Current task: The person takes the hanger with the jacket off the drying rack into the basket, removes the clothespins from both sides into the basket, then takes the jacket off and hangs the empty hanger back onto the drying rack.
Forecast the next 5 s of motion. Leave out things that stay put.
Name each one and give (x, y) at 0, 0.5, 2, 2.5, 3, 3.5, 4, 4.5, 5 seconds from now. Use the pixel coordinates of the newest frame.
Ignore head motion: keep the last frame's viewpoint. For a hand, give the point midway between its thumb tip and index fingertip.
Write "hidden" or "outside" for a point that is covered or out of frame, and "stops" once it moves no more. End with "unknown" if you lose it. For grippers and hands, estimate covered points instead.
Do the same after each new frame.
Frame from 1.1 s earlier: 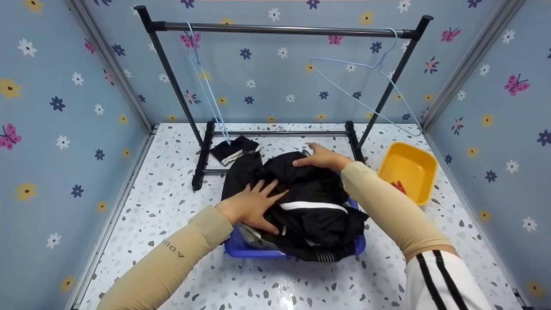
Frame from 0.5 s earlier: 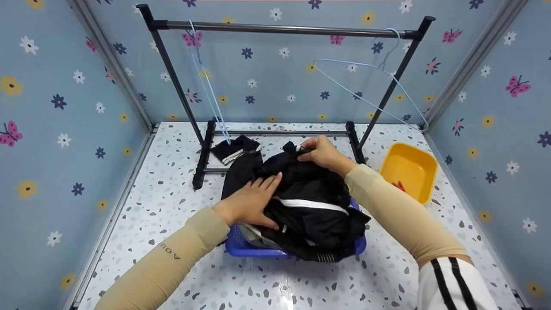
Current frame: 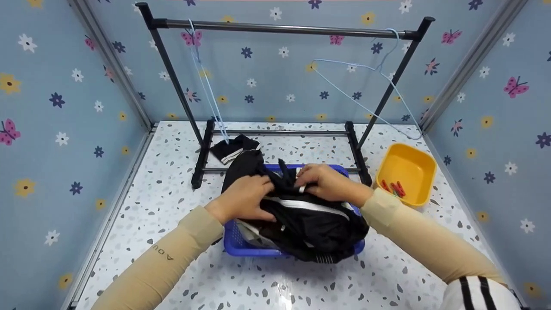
black jacket with white stripes: (294, 208) (293, 212) (286, 209) (286, 210) (296, 216) (302, 217) (304, 213) stops
left hand: (268, 200) (277, 202) (238, 158) (247, 156) (281, 165) (289, 193) (296, 210) (295, 214) (294, 205)
right hand: (294, 184) (290, 214) (287, 226) (287, 226) (286, 227) (300, 212) (293, 154) (279, 158) (292, 141)

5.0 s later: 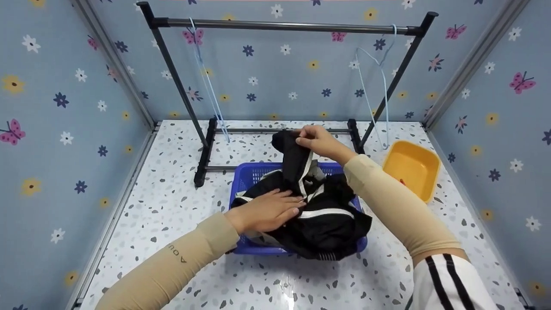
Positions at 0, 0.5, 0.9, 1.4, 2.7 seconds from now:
left hand: (296, 203) (281, 193) (290, 195) (283, 206) (282, 207)
right hand: (294, 139) (316, 175) (313, 206) (299, 213) (299, 211)

